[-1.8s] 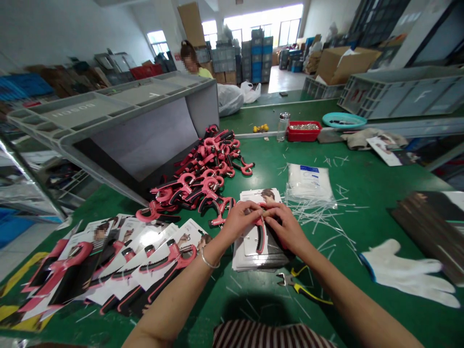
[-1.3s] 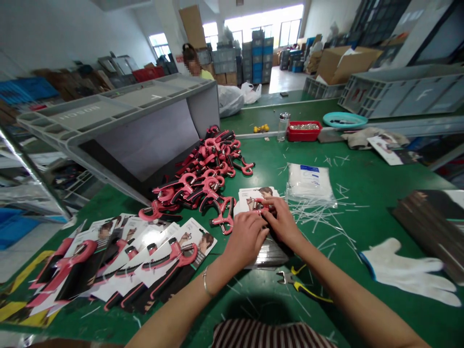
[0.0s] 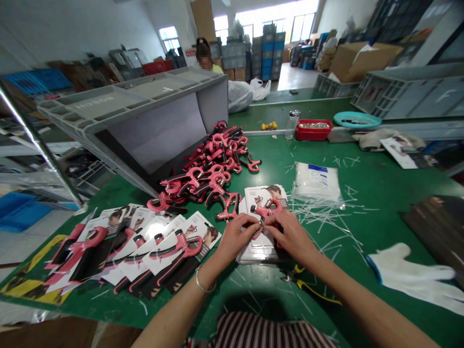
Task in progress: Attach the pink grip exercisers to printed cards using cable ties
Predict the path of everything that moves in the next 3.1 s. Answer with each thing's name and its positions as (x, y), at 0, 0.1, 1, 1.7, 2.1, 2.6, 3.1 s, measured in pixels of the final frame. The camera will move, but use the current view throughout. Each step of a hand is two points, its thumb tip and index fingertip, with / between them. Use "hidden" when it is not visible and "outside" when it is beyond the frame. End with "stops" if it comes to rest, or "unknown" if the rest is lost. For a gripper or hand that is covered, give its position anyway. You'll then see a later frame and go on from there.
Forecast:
pink and black grip exerciser: (265, 213) (265, 213) (265, 210) (268, 211) (268, 207) (266, 198) (267, 199)
printed backing card: (262, 222) (262, 223) (263, 221) (269, 221) (272, 214) (268, 204) (269, 204)
yellow-handled cutting pliers: (301, 281) (301, 281) (301, 281) (301, 281) (301, 281) (302, 272) (299, 202)
left hand: (260, 225)/(261, 226) (259, 224)/(260, 225) (259, 222)/(258, 230) (256, 229)/(254, 227) (261, 213)/(261, 213) (266, 208)/(263, 200) (266, 209)/(263, 202)
right hand: (265, 226)/(265, 227) (265, 228)/(266, 231) (262, 227)/(262, 228) (285, 231)/(281, 231) (316, 293)/(305, 246) (311, 284)/(304, 272) (313, 203)/(293, 189)

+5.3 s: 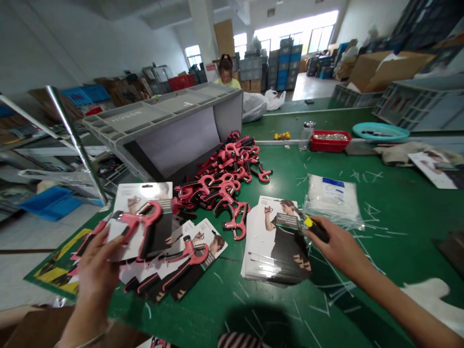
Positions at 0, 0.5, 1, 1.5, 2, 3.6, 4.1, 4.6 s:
yellow-handled cutting pliers: (310, 223) (372, 233) (376, 238) stops
printed backing card: (281, 238) (281, 238) (281, 238) (281, 238) (281, 238) (240, 245) stops
white cable tie: hidden hidden hidden (346, 271) (348, 266) (254, 237) (251, 224) (251, 229)
right hand: (303, 231)/(304, 221) (366, 237)/(376, 233) (344, 284)/(347, 287) (350, 273)/(351, 274) (360, 279)/(360, 282) (257, 236)/(257, 240) (249, 225)/(250, 226) (247, 234)/(244, 233)

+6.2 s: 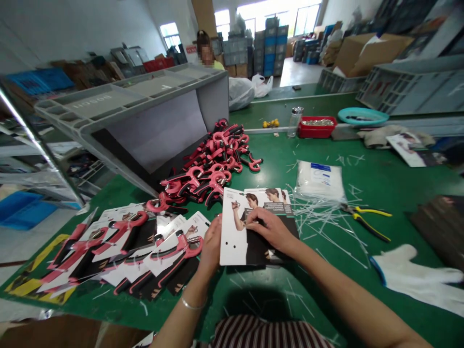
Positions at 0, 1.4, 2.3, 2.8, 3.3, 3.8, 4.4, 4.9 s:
printed backing card: (245, 228) (269, 216) (246, 213) (275, 249) (272, 240) (268, 224) (274, 233) (271, 235)
white cable tie: hidden (330, 259) (270, 241) (293, 216) (290, 215) (273, 189) (268, 196) (265, 196)
left hand: (227, 221)/(230, 216) (298, 245)/(303, 242) (222, 223)/(221, 222) (246, 218)/(246, 218) (249, 210)/(252, 207) (243, 195)/(249, 192) (244, 223)/(248, 226) (246, 222)/(251, 219)
right hand: (249, 224)/(250, 226) (309, 238)/(305, 236) (264, 244)/(263, 248) (283, 222)/(280, 222) (276, 215)/(271, 213) (262, 196)/(257, 199) (261, 198)/(260, 201) (258, 203)/(257, 204)

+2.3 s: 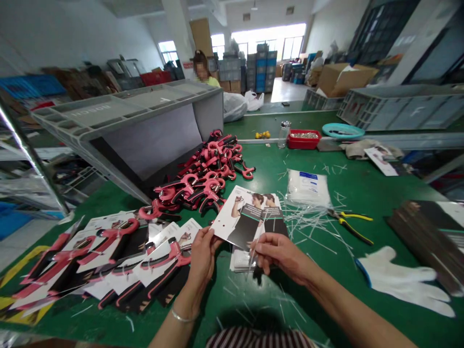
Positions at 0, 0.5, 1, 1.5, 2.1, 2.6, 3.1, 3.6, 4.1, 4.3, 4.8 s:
printed backing card: (240, 218) (267, 251) (264, 241) (260, 226) (266, 236) (263, 238) (263, 244) (261, 246) (256, 223) (260, 227) (263, 231)
pink and black grip exerciser: (214, 201) (214, 201) (214, 201) (214, 201) (214, 201) (214, 201) (214, 201) (214, 201) (214, 201) (209, 201) (201, 193)
white cable tie: (262, 245) (283, 220) (281, 219) (265, 195) (260, 201) (257, 202) (255, 214) (252, 227) (248, 240) stops
left hand: (216, 228)/(215, 228) (239, 222)/(240, 223) (243, 214)/(245, 211) (237, 199)/(243, 197) (238, 226)/(241, 230) (239, 226)/(244, 223) (242, 227)/(244, 223) (236, 218)/(234, 215) (236, 232)/(233, 230) (224, 230)/(230, 226) (212, 212)/(214, 212)
right hand: (257, 246)/(255, 251) (274, 224)/(271, 224) (267, 218)/(263, 216) (254, 201)/(250, 204) (254, 203)/(253, 205) (251, 207)/(250, 209) (249, 223)/(248, 219) (245, 227)/(245, 227) (271, 206)/(266, 204) (264, 221)/(258, 218) (276, 213)/(275, 209)

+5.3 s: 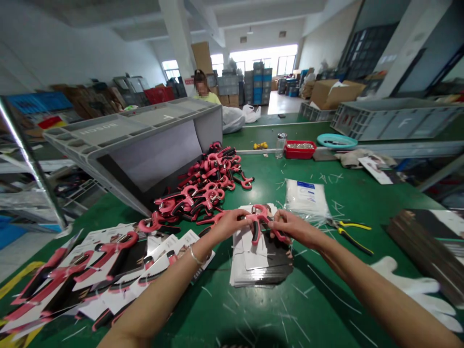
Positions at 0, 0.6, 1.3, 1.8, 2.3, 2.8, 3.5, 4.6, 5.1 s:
pink and black grip exerciser: (258, 220) (260, 237) (263, 237) (262, 237) (262, 237) (262, 238) (263, 226) (260, 236) (261, 234)
white cable tie: (249, 254) (249, 254) hidden hidden hidden hidden hidden (258, 254) (259, 253)
left hand: (254, 221)/(254, 220) (260, 223)/(262, 220) (264, 229)/(265, 229) (263, 230)/(265, 230) (262, 229)/(264, 228) (263, 230)/(264, 230) (272, 244)/(271, 247) (256, 254)/(258, 250) (257, 254)/(258, 253)
right hand: (269, 223)/(277, 225) (268, 243)/(262, 241) (266, 239)/(266, 242) (265, 239)/(264, 242) (265, 237)/(266, 242) (266, 241)/(267, 246) (266, 231)/(260, 221) (260, 255)/(260, 257) (261, 255)/(263, 259)

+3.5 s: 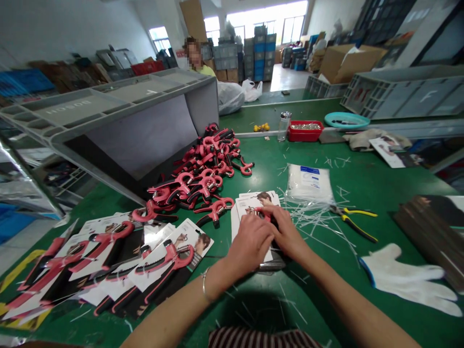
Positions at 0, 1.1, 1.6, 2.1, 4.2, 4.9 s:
yellow-handled cutting pliers: (348, 216) (348, 216) (348, 216) (348, 216) hidden (287, 227)
pink and black grip exerciser: (263, 217) (259, 226) (260, 225) (260, 228) (263, 223) (263, 219)
left hand: (272, 235)/(271, 237) (254, 245)/(257, 241) (256, 245)/(257, 245) (254, 246)/(257, 252) (252, 222)/(247, 220) (253, 221)/(247, 219)
right hand: (266, 221)/(260, 210) (259, 246)/(258, 248) (260, 246)/(263, 250) (260, 247)/(261, 253) unknown

